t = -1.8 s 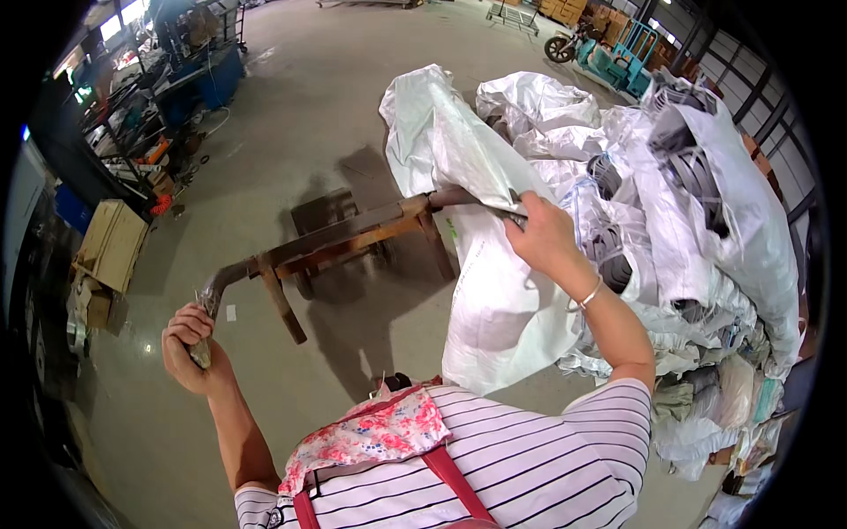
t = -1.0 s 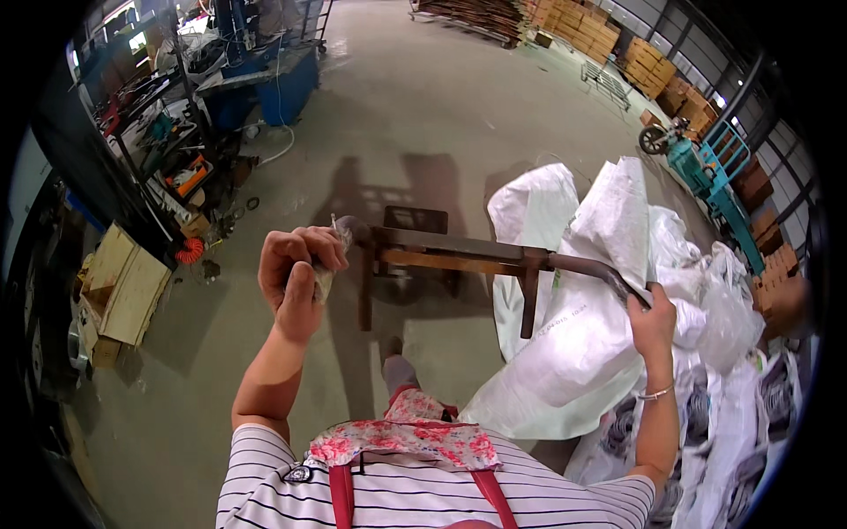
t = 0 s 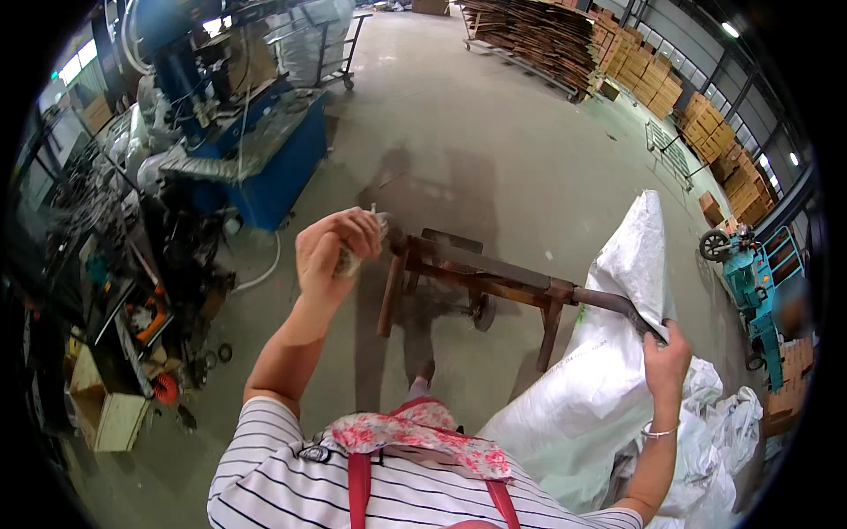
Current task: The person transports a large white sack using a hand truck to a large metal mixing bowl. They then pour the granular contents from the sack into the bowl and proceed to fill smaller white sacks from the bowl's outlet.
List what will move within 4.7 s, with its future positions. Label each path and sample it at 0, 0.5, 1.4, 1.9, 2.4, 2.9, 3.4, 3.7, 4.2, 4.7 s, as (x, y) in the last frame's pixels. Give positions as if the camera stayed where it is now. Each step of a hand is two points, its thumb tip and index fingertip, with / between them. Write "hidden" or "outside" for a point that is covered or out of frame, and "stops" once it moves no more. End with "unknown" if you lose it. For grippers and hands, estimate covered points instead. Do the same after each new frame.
rusty metal hand truck: (463, 275) (492, 84) (469, 21) (451, 11) (425, 0) outside outside outside outside outside
large white woven sack: (596, 364) (575, 147) (514, 44) (488, 25) (452, 10) (419, 4) outside outside outside outside
left hand: (327, 231)/(362, 253) (434, 51)/(449, 68) (445, 8)/(451, 15) (436, 0)/(439, 5) outside outside outside outside outside outside
right hand: (652, 335)/(662, 325) (599, 130)/(603, 127) (524, 35)/(526, 34) (496, 18)/(498, 17) (458, 4)/(458, 3) outside outside outside outside outside

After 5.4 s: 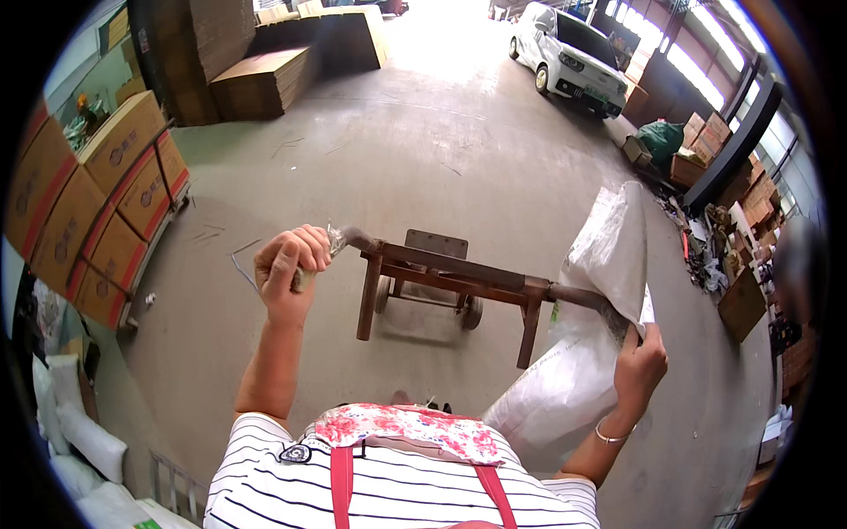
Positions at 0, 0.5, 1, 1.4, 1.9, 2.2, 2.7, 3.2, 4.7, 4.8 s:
rusty metal hand truck: (443, 278) (459, 93) (473, 41) (468, 28) (467, 17) (461, 11) (449, 4) outside outside outside
large white woven sack: (585, 337) (558, 154) (540, 77) (526, 53) (512, 35) (501, 25) (483, 14) (469, 7) outside outside
left hand: (289, 240)/(304, 265) (395, 67)/(400, 81) (440, 21)/(445, 30) (446, 10)/(451, 17) (453, 1)/(457, 6) outside/(453, 2) outside outside outside outside
right hand: (637, 323)/(641, 327) (589, 144)/(595, 147) (563, 68)/(567, 72) (542, 45)/(545, 48) (527, 27)/(529, 29) (512, 17)/(513, 19) (492, 7)/(494, 8) (476, 0)/(478, 2) outside outside

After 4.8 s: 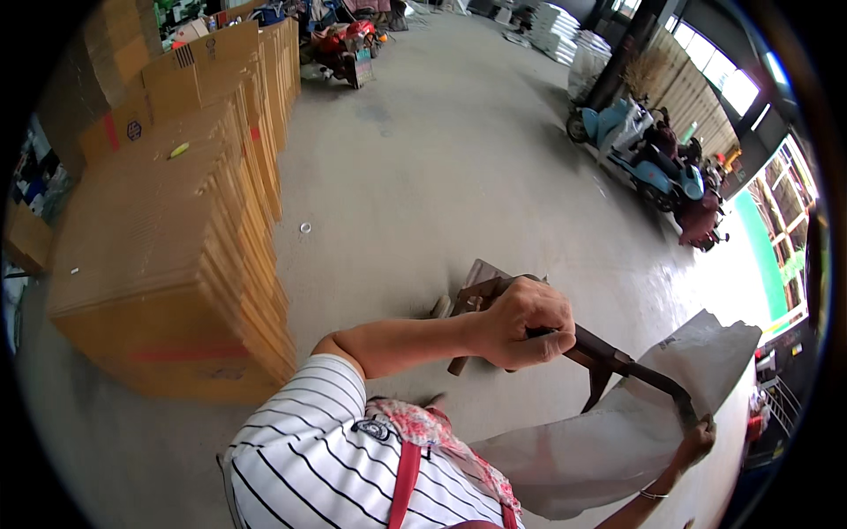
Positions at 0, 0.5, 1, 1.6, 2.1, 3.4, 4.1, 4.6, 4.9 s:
rusty metal hand truck: (536, 324) (561, 135) (538, 77) (522, 43) (510, 28) outside outside outside outside
large white woven sack: (629, 426) (640, 210) (602, 126) (571, 75) (548, 51) (508, 11) (493, 3) outside outside
left hand: (568, 343)/(555, 345) (562, 98)/(558, 102) (541, 51)/(538, 52) (526, 26)/(524, 27) (512, 14)/(511, 14) outside outside outside outside
right hand: (707, 419)/(705, 418) (681, 191)/(680, 194) (632, 109)/(633, 113) (591, 59)/(593, 64) (565, 38)/(567, 41) (514, 6)/(516, 7) (499, 0)/(500, 1) outside outside

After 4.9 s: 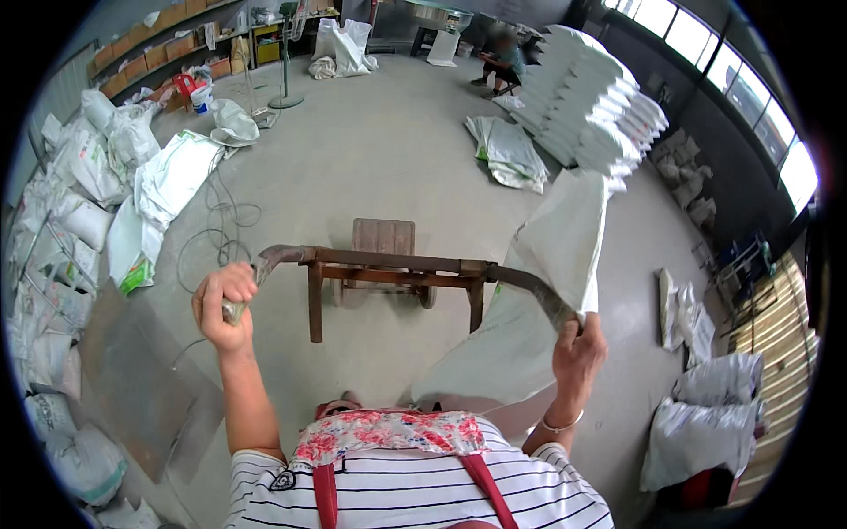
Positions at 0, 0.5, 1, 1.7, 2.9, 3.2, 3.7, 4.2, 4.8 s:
rusty metal hand truck: (390, 271) (388, 72) (389, 32) (407, 13) (428, 5) (435, 4) (447, 7) (457, 10) (472, 12)
large white woven sack: (529, 324) (467, 122) (439, 61) (436, 31) (446, 17) (463, 14) (478, 14) (491, 15) (484, 18)
left hand: (215, 275)/(236, 297) (316, 63)/(322, 76) (346, 25)/(349, 32) (379, 8)/(380, 13) outside/(411, 2) outside/(422, 1) outside/(437, 0) outside/(452, 2) (465, 2)/(466, 4)
right hand: (582, 317)/(585, 324) (500, 107)/(503, 112) (459, 50)/(462, 53) (449, 25)/(451, 27) (452, 14)/(455, 14) (471, 7)/(471, 7) unknown

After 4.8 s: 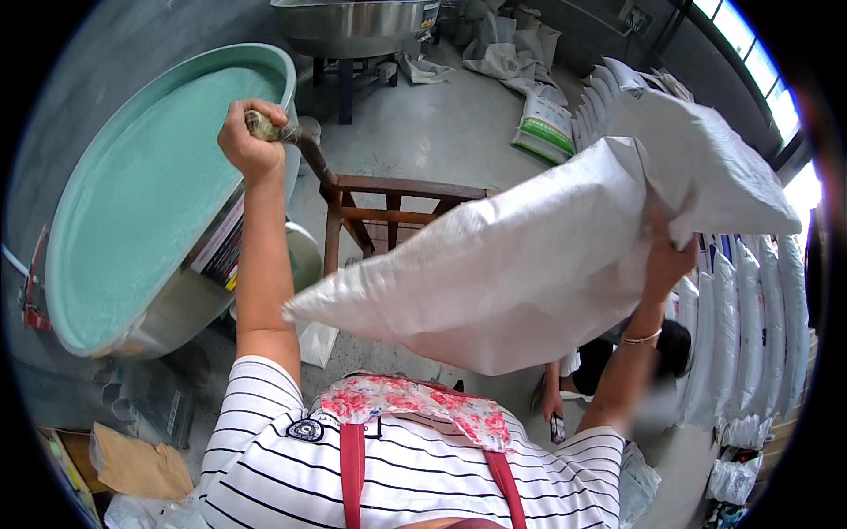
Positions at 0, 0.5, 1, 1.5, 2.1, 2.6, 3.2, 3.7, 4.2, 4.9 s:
rusty metal hand truck: (404, 212) (420, 156) (407, 114) (393, 90) (407, 100) (407, 89) (408, 53) (407, 40) (448, 22) (437, 55)
large white woven sack: (543, 251) (455, 85) (515, 122) (527, 146) (509, 151) (516, 153) (603, 87) (558, 69) (536, 68) (498, 51)
left hand: (233, 104)/(263, 113) (293, 20)/(308, 26) (286, 13)/(298, 20) (294, 41)/(307, 46) (278, 45)/(291, 54) (289, 37)/(294, 46) outside/(314, 4) outside (438, 8)/outside (461, 31)/(461, 32)
right hand: (660, 206)/(679, 205) (544, 91)/(565, 94) (623, 65)/(632, 68) (568, 72)/(567, 65) (551, 87)/(545, 79) (601, 77)/(605, 84) (629, 65)/(633, 62) (586, 52)/(589, 54) (553, 47)/(556, 46) (507, 40)/(505, 37)

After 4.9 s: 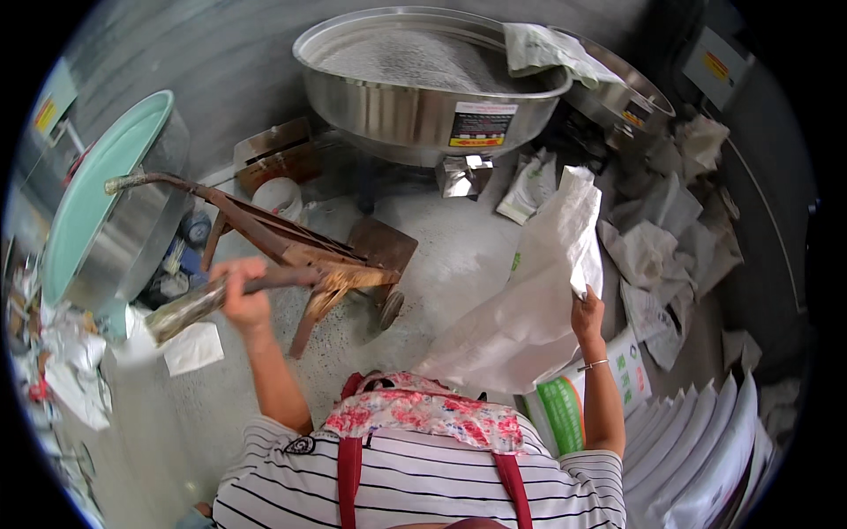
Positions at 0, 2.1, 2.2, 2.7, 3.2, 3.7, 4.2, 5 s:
rusty metal hand truck: (307, 258) (263, 347) stops
large white woven sack: (529, 304) (510, 292) (509, 294) (516, 295) (507, 283) (490, 256) (473, 245) (487, 203)
left hand: (236, 270)/(242, 271) (544, 351)/(543, 358) (545, 351)/(544, 358) (504, 372)/(504, 370) (490, 314)/(489, 319) (440, 251)/(442, 259) (416, 228)/(416, 234) (459, 185)/(458, 186)
right hand: (577, 292)/(580, 283) (520, 312)/(515, 298) (514, 317)/(510, 301) (552, 282)/(542, 262) (535, 265)/(517, 257) (506, 241)/(495, 236) (487, 217)/(478, 215) (503, 181)/(497, 182)

